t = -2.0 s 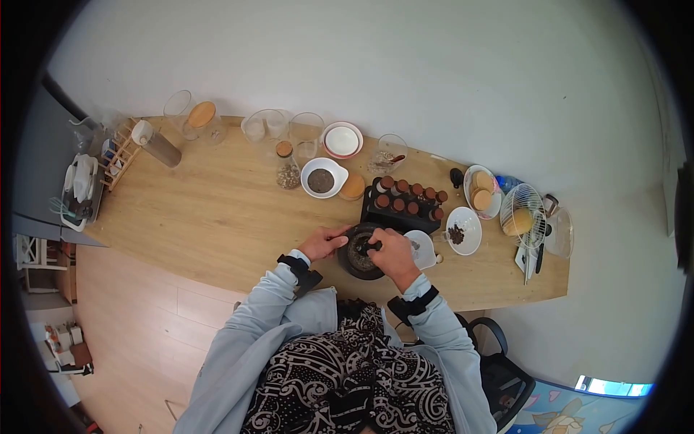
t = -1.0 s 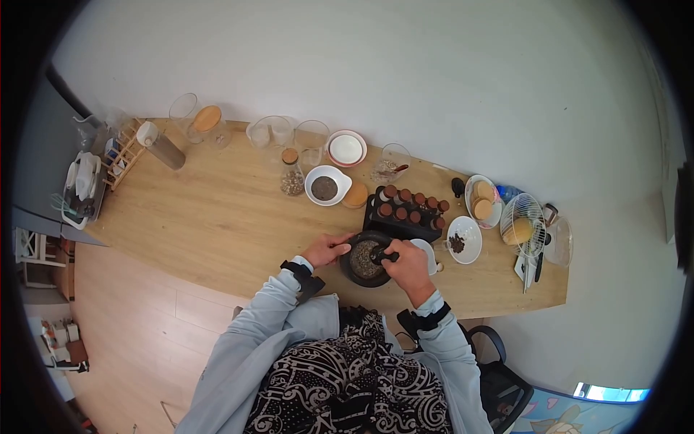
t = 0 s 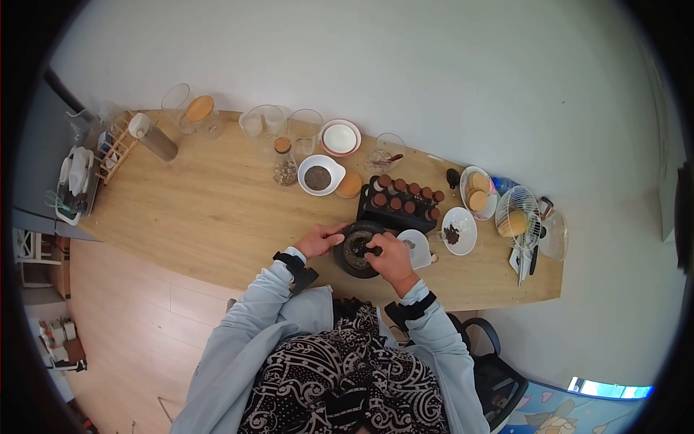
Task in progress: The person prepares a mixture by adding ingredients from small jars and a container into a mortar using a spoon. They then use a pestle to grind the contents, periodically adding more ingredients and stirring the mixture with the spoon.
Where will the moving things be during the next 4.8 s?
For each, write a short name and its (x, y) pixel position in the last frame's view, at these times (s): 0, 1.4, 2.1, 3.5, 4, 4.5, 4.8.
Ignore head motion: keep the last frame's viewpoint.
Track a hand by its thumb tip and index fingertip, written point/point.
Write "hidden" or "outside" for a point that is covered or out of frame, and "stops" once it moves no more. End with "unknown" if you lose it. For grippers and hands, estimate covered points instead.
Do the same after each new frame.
black stone pestle: (365, 250) (369, 249) (366, 247) (372, 249) (384, 245) (373, 249) (373, 250)
right hand: (369, 255)/(372, 247) (372, 254)/(375, 246) (368, 253)/(374, 244) (369, 257)/(377, 247) (383, 254)/(391, 245) (370, 256)/(378, 247) (369, 257)/(378, 248)

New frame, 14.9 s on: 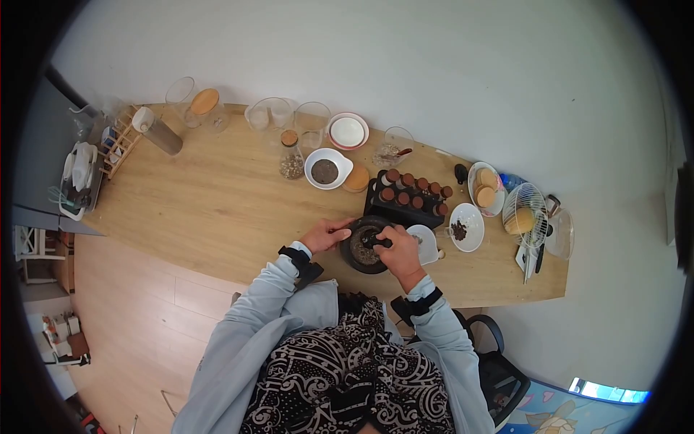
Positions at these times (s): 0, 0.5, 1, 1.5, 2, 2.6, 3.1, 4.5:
right hand: (377, 247)/(382, 238) (378, 258)/(381, 247) (375, 249)/(380, 239) (379, 258)/(382, 247) (380, 248)/(385, 238) (382, 257)/(385, 247) (375, 248)/(380, 238) (379, 262)/(383, 251)

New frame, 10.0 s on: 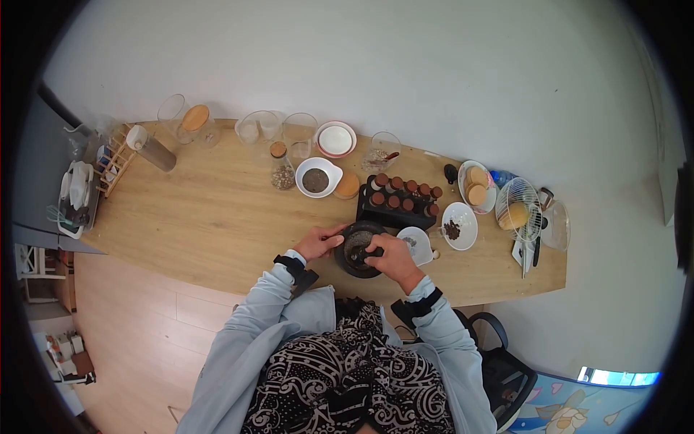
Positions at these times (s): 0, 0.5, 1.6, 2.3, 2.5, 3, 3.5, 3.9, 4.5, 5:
black stone pestle: (368, 254) (373, 246) (383, 251) (391, 252) (401, 254) (457, 264) (466, 227) (463, 227) (465, 232) (467, 235)
right hand: (369, 258)/(373, 247) (374, 256)/(378, 245) (382, 259)/(388, 250) (390, 261)/(398, 252) (399, 263)/(407, 255) (460, 264)/(464, 265) (466, 230)/(472, 229) (459, 234)/(470, 233) (462, 240)/(474, 241) (425, 245)/(432, 243)

